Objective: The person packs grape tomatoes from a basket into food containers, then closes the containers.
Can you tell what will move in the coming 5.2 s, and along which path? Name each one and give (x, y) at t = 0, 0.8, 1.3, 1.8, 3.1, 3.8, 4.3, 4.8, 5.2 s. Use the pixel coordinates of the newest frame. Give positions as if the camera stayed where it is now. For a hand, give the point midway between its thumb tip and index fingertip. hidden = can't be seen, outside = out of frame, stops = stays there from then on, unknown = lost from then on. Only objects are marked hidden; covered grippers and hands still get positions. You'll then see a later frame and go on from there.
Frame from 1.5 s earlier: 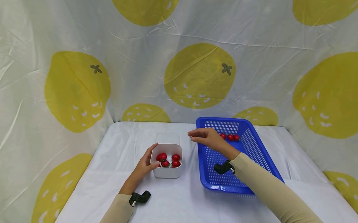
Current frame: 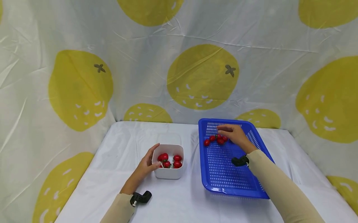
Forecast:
right hand: (222, 130) (226, 133) (225, 134) (224, 135) (223, 144) (224, 145) (224, 145) (224, 143) (224, 141)

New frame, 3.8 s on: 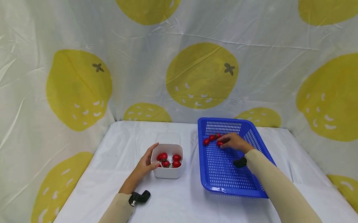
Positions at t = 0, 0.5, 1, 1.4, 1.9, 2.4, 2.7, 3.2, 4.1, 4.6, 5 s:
red grape tomato: (220, 144) (220, 144) (220, 142) (220, 140) (218, 137) (215, 133) (214, 132) (208, 130) (193, 133) (187, 136) (183, 141)
right hand: (223, 145) (223, 144) (223, 143) (223, 141) (221, 138) (219, 134) (217, 133) (210, 130) (196, 133) (190, 137) (185, 141)

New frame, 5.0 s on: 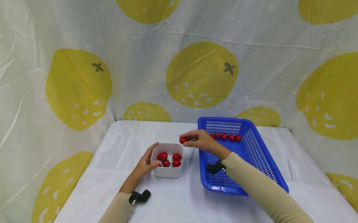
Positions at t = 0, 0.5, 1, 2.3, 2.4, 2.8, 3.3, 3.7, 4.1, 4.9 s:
red grape tomato: (183, 140) (182, 142) (179, 144) (168, 156) stops
right hand: (185, 141) (184, 143) (183, 143) (183, 143) (183, 143) (186, 140) (196, 133) (203, 130) (210, 127) (222, 127)

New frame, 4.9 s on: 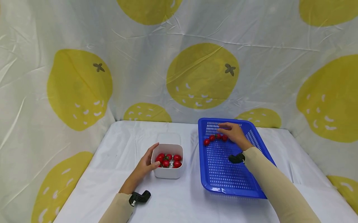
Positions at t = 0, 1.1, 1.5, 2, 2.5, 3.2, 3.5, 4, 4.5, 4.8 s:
red grape tomato: (224, 138) (224, 138) (224, 138) (224, 138) (224, 138) (224, 138) (224, 138) (221, 132) (215, 128) (210, 128)
right hand: (222, 128) (226, 133) (226, 137) (227, 140) (227, 140) (227, 140) (227, 139) (224, 133) (218, 128) (213, 127)

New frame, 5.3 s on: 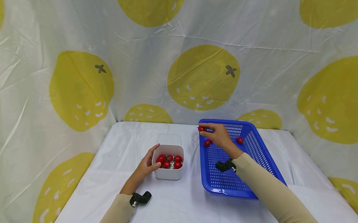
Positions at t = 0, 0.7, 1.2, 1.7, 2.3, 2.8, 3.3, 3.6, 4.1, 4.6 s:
red grape tomato: (201, 129) (190, 136) (184, 142) (181, 147) (180, 150) (175, 166) stops
right hand: (204, 129) (193, 136) (187, 142) (183, 147) (182, 151) (183, 150) (183, 150) (183, 148) (188, 143) (199, 134)

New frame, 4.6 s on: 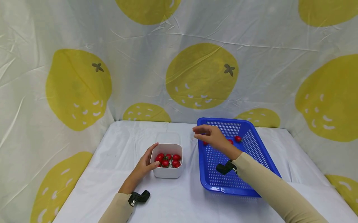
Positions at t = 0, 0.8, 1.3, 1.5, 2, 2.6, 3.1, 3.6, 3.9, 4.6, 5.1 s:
red grape tomato: (230, 142) (230, 142) (230, 142) (230, 142) (230, 142) (230, 142) (230, 142) (229, 141) (230, 141) (228, 136) (223, 133)
right hand: (198, 133) (218, 127) (227, 127) (229, 129) (232, 135) (231, 140) (230, 143) (231, 143) (232, 143) (231, 137) (225, 134)

